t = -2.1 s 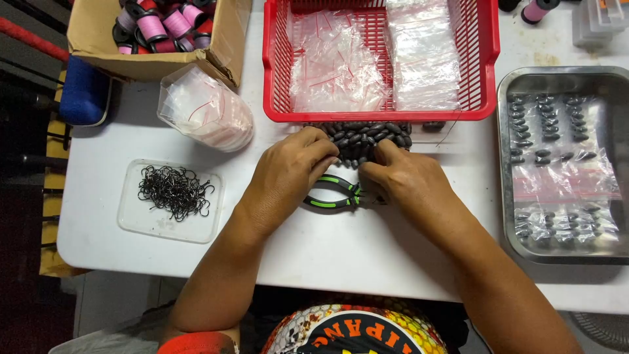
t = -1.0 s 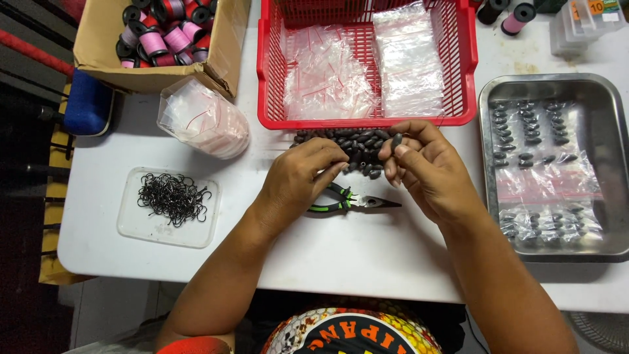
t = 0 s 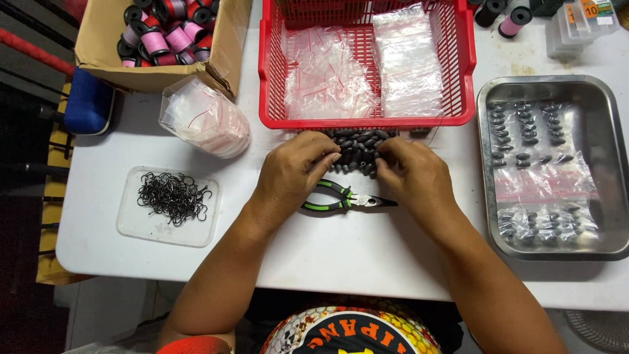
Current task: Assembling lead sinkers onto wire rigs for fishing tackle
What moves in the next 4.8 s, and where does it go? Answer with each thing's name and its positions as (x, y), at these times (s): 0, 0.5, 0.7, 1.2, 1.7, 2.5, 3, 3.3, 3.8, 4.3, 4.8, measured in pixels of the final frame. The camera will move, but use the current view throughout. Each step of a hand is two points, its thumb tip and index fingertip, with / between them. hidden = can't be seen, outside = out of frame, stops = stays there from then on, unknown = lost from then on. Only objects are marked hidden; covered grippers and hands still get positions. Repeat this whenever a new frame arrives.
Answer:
dark oval lead sinker: hidden hidden hidden hidden (371, 165) (360, 168) (375, 160) (380, 153) (383, 151) (376, 157) (349, 158)
left hand: (338, 153)/(341, 149) (334, 153)/(337, 149) (333, 152)/(336, 147) (336, 154)/(338, 149) (347, 160)/(350, 153) (362, 174)/(364, 160) (368, 177)/(370, 149) (371, 179)/(372, 147) (371, 181)/(376, 151) (366, 175)/(369, 146) (350, 163)/(352, 151)
right hand: (378, 159)/(380, 150) (406, 148)/(402, 142) (394, 161)/(392, 157) (383, 180)/(381, 174) (376, 171)/(376, 147) (371, 174)/(363, 153) (381, 163)/(370, 151) (386, 159)/(378, 149) (389, 157)/(380, 148) (385, 160)/(373, 157) (378, 165)/(375, 167)

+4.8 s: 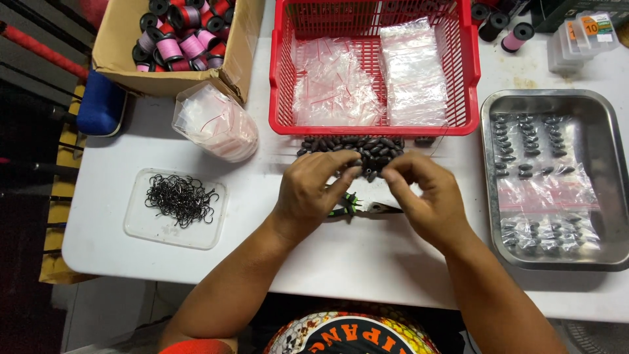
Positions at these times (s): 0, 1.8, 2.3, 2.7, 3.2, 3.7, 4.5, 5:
dark oval lead sinker: (358, 163) (356, 161) (356, 158) (352, 147) (384, 116) (386, 137) stops
short thin metal wire: hidden hidden hidden hidden hidden (453, 97) (425, 121) (422, 110)
left hand: (359, 168)/(361, 157) (366, 160)/(360, 155) (364, 160)/(359, 153) (362, 150)/(358, 141) (389, 124)/(386, 108) (388, 143)/(387, 129) (391, 143)/(393, 132) (388, 143)/(388, 132)

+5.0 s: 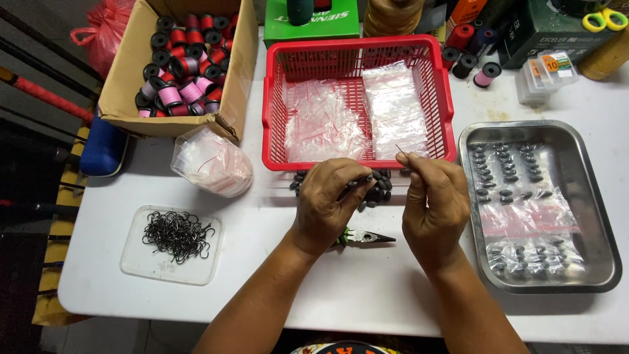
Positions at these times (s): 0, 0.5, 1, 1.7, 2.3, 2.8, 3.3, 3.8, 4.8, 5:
dark oval lead sinker: (370, 178) (368, 178) (370, 180) (366, 181) (371, 181) (372, 180) (376, 183) (386, 187) stops
short thin metal wire: (400, 149) (402, 165) (405, 174) (393, 185) (389, 181) (387, 188) (385, 185) (394, 180) (393, 183) (388, 184)
left hand: (372, 180)/(370, 171) (369, 177)/(368, 169) (372, 181)/(369, 173) (376, 183)/(363, 176) (375, 182)/(368, 175) (375, 182)/(372, 174) (379, 188)/(377, 177) (389, 191)/(387, 176) stops
right hand: (415, 171)/(407, 155) (412, 176)/(402, 159) (421, 173)/(414, 170) (413, 179)/(402, 173) (413, 192)/(401, 182) (407, 204)/(397, 189) (405, 195)/(396, 185) (426, 162)/(413, 167) (416, 163)/(405, 167) (403, 170)/(393, 174)

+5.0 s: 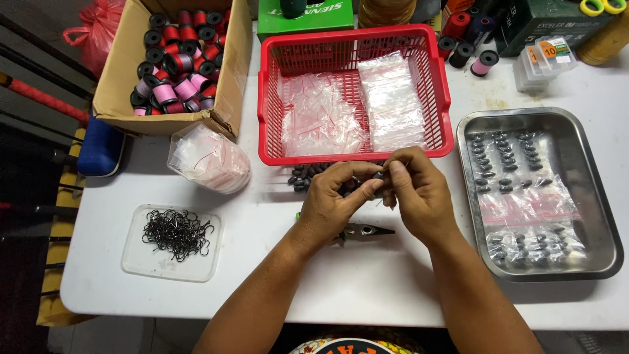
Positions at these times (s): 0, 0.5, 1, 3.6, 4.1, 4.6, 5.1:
left hand: (382, 181)/(382, 167) (383, 181)/(383, 167) (381, 178)/(383, 164) (370, 169)/(377, 158) (372, 178)/(377, 163) (368, 172)/(370, 161) (377, 175)/(378, 166)
right hand: (399, 160)/(389, 165) (409, 155)/(396, 163) (414, 154)/(400, 163) unknown

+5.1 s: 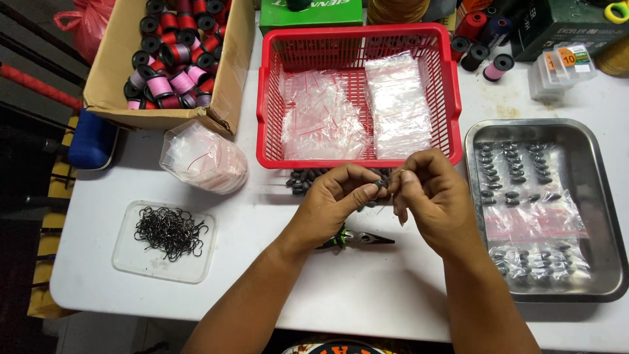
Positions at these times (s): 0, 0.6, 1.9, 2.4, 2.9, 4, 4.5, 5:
short thin metal wire: (385, 195) (384, 200) (381, 205) (383, 207) (382, 208) (385, 206) (392, 199) (392, 199)
left hand: (380, 185)/(382, 175) (381, 188)/(386, 179) (381, 191)/(384, 177) (385, 192)/(385, 180) (384, 192)/(385, 181) (377, 188)/(382, 184) stops
right hand: (402, 174)/(397, 174) (403, 167)/(393, 172) (401, 174)/(387, 183) (408, 173)/(390, 181) (406, 175)/(387, 184) (414, 173)/(392, 181) (419, 170)/(396, 178) (420, 171)/(397, 180)

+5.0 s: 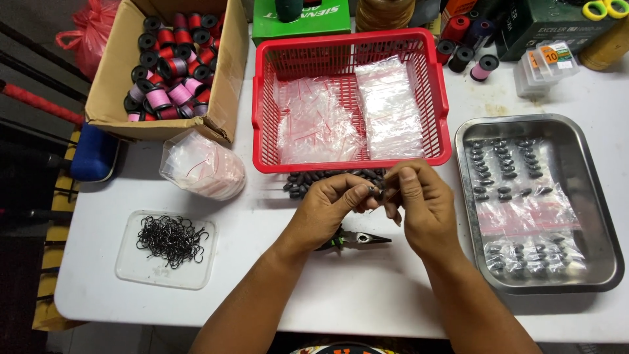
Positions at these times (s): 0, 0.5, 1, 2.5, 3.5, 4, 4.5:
short thin metal wire: (383, 198) (382, 198) (380, 203) (370, 211) (376, 207) (371, 213) (376, 209)
right hand: (408, 169)/(388, 179) (404, 172)/(385, 180) (405, 172)/(385, 180) (393, 176)/(375, 185) (407, 172)/(387, 180) (395, 177)/(376, 186) (401, 176)/(382, 185)

